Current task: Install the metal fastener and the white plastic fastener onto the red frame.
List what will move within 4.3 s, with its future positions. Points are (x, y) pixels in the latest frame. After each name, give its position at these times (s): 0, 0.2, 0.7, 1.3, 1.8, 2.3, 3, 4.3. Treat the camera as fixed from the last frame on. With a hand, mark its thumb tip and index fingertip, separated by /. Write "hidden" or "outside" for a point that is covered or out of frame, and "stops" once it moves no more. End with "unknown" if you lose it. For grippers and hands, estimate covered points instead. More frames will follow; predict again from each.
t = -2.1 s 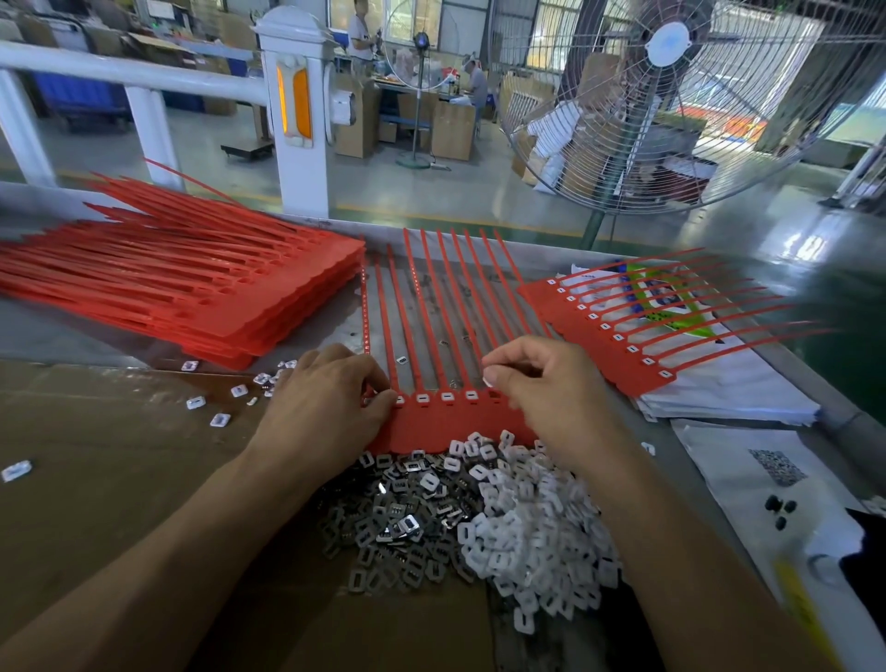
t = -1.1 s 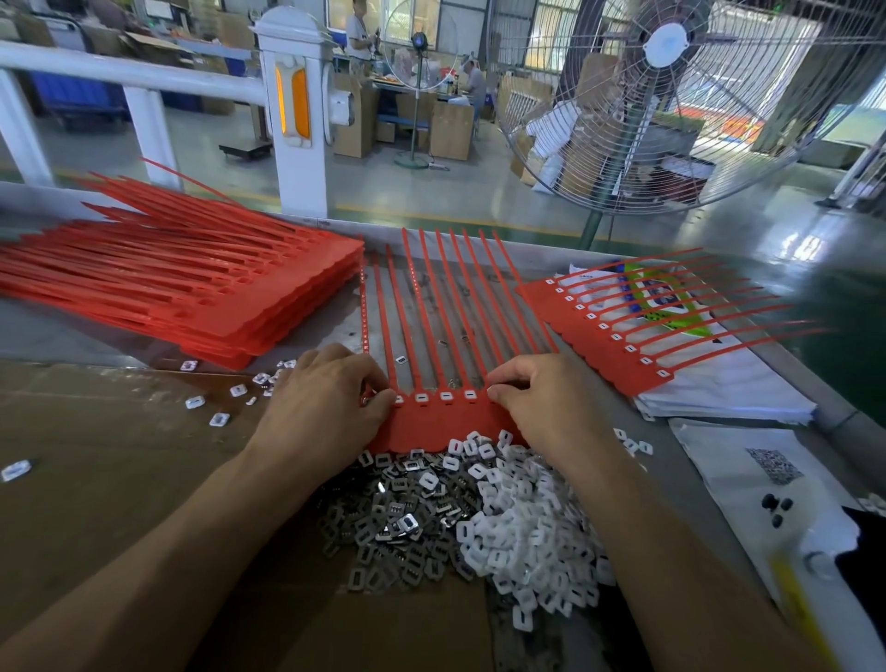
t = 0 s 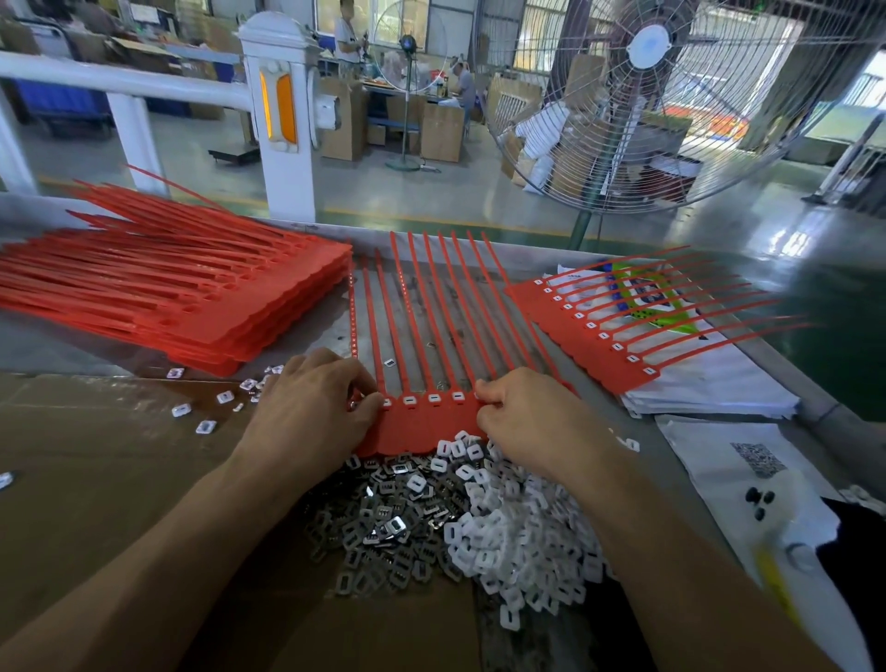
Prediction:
right hand: (491, 404)/(468, 385) (494, 394)/(477, 396) (502, 395)/(488, 410) (496, 393)/(469, 391) (473, 396)/(457, 387) (441, 434)/(459, 433) (508, 376)/(502, 366) (522, 375)/(499, 375)

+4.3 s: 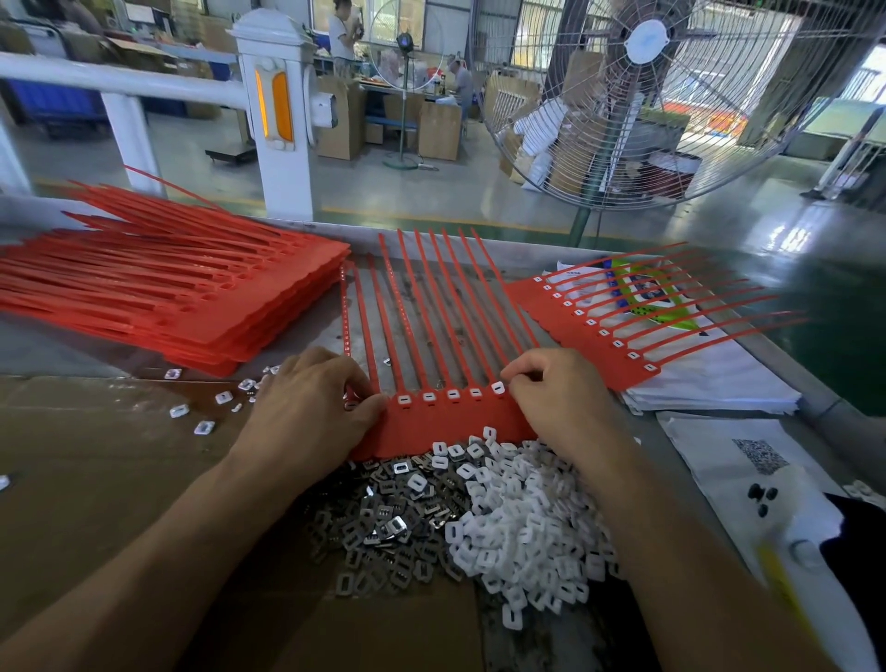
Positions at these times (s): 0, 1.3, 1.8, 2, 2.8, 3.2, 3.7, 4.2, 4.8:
right hand: (522, 373)/(499, 373) (514, 379)/(491, 371) (516, 380)/(493, 379) (509, 378)/(493, 380) (499, 372)/(503, 396) (495, 375)/(498, 383) (511, 396)/(511, 416) (518, 376)/(497, 385) (468, 412)/(473, 416)

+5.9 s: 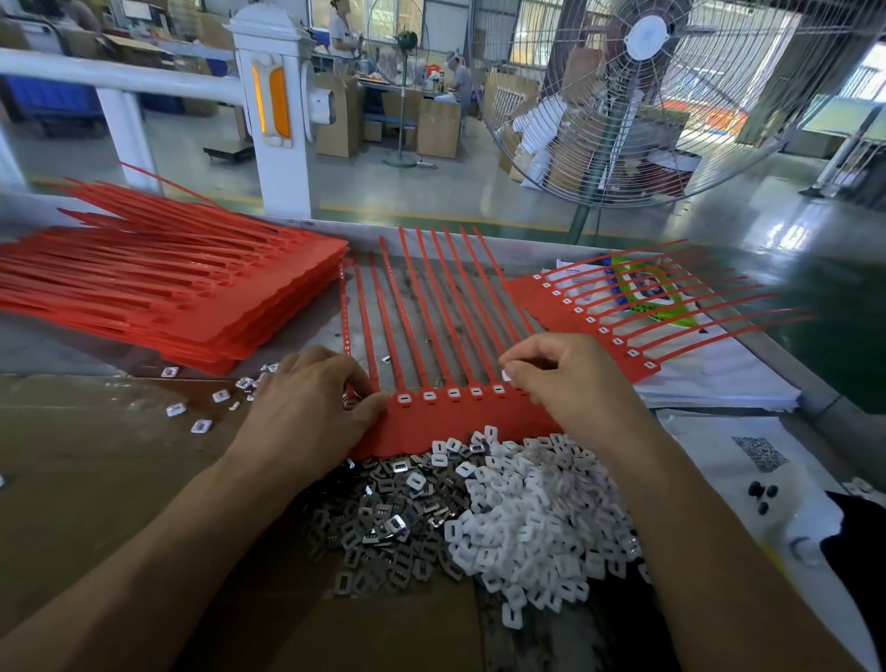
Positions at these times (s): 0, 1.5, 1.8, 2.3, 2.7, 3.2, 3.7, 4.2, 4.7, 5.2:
white plastic fastener: (507, 374) (522, 384) (520, 386) (518, 385) (516, 386) (518, 387) (520, 387) hidden hidden hidden
right hand: (509, 361)/(500, 365) (543, 371)/(521, 378) (538, 376)/(525, 392) (532, 381)/(527, 395) (530, 382)/(523, 400) (531, 388)/(523, 410) (539, 373)/(515, 385) (530, 382)/(543, 412) (491, 396)/(486, 399) (474, 417)/(484, 424)

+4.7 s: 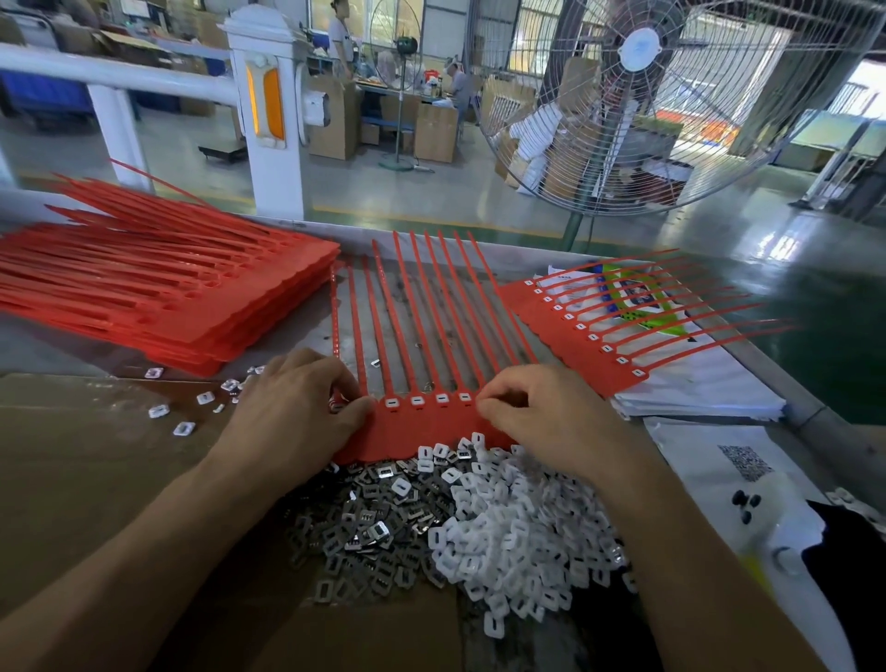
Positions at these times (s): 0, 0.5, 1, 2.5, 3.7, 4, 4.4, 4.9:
right hand: (478, 401)/(474, 405) (461, 423)/(471, 430) (445, 423)/(444, 430) (522, 363)/(514, 352) (532, 377)/(529, 383) (541, 388)/(526, 383) (545, 392)/(530, 392) (460, 416)/(463, 420)

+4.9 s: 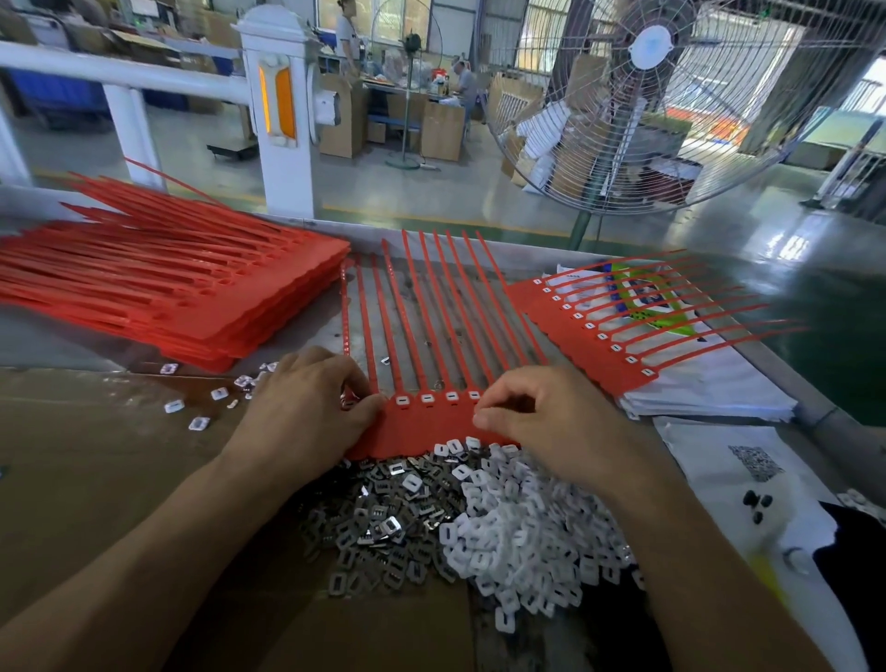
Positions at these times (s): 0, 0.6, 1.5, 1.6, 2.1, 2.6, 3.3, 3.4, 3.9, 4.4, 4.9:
right hand: (471, 414)/(475, 418) (470, 425)/(480, 424) (564, 374)/(557, 369) (561, 374)/(555, 370) (556, 378)/(554, 372) (563, 387)/(552, 383) (574, 384)/(558, 388) (569, 389)/(555, 392) (530, 374)/(507, 367) (486, 431)/(446, 461) (560, 366)/(533, 359)

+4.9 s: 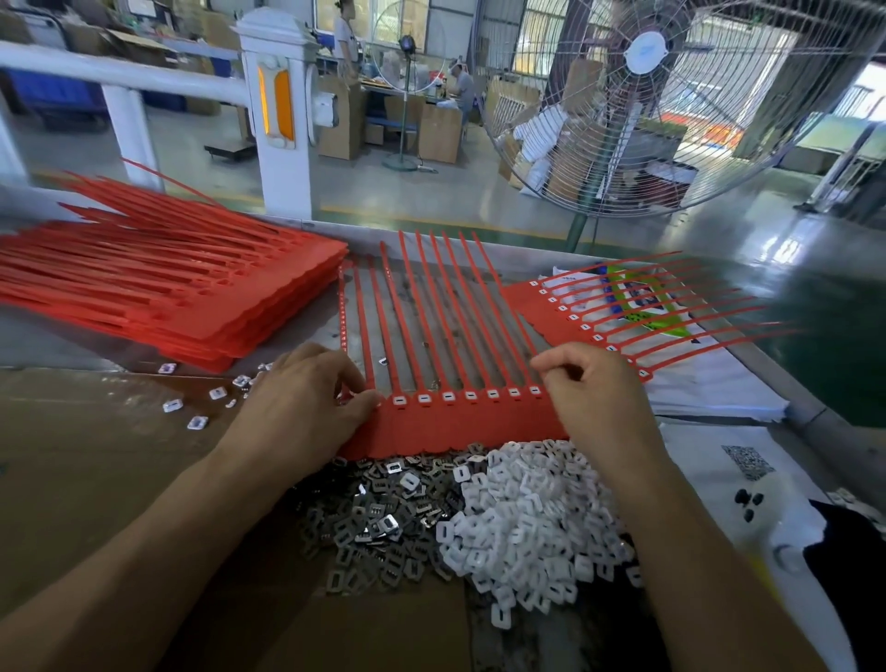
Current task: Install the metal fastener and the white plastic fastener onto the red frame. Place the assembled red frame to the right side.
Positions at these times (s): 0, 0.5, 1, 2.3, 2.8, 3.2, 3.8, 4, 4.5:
red plastic seal frame: (428, 417) (437, 413) (459, 399) (499, 334) (487, 349) (542, 327) (593, 315) stops
white plastic fastener: (471, 395) (468, 394) (484, 376) (536, 309) (513, 326) (561, 313) hidden hidden hidden
white plastic fastener: (493, 394) (491, 391) (507, 367) (564, 311) (538, 326) (583, 322) hidden hidden hidden
white plastic fastener: (514, 392) (512, 385) (530, 356) (590, 312) (564, 327) (606, 329) hidden hidden hidden
white plastic fastener: (534, 391) (534, 376) (553, 346) (614, 312) (588, 326) (629, 339) hidden hidden hidden
white plastic fastener: (555, 375) (554, 363) (577, 331) (645, 308) (616, 322) (655, 342) hidden hidden hidden
left hand: (384, 390)/(367, 391) (383, 399)/(357, 374) (378, 383)/(366, 347) (369, 352)/(400, 296) (365, 358)/(392, 308) (389, 369)/(408, 326) (384, 361)/(395, 334) (355, 336)/(359, 313) (275, 314)/(276, 309)
right hand: (554, 366)/(528, 360) (547, 360)/(555, 355) (565, 335)/(550, 341) (620, 311)/(619, 306) (601, 318)/(590, 322) (638, 347)/(623, 344) (612, 351)/(590, 357) (612, 332)/(575, 358) (559, 338)/(539, 358)

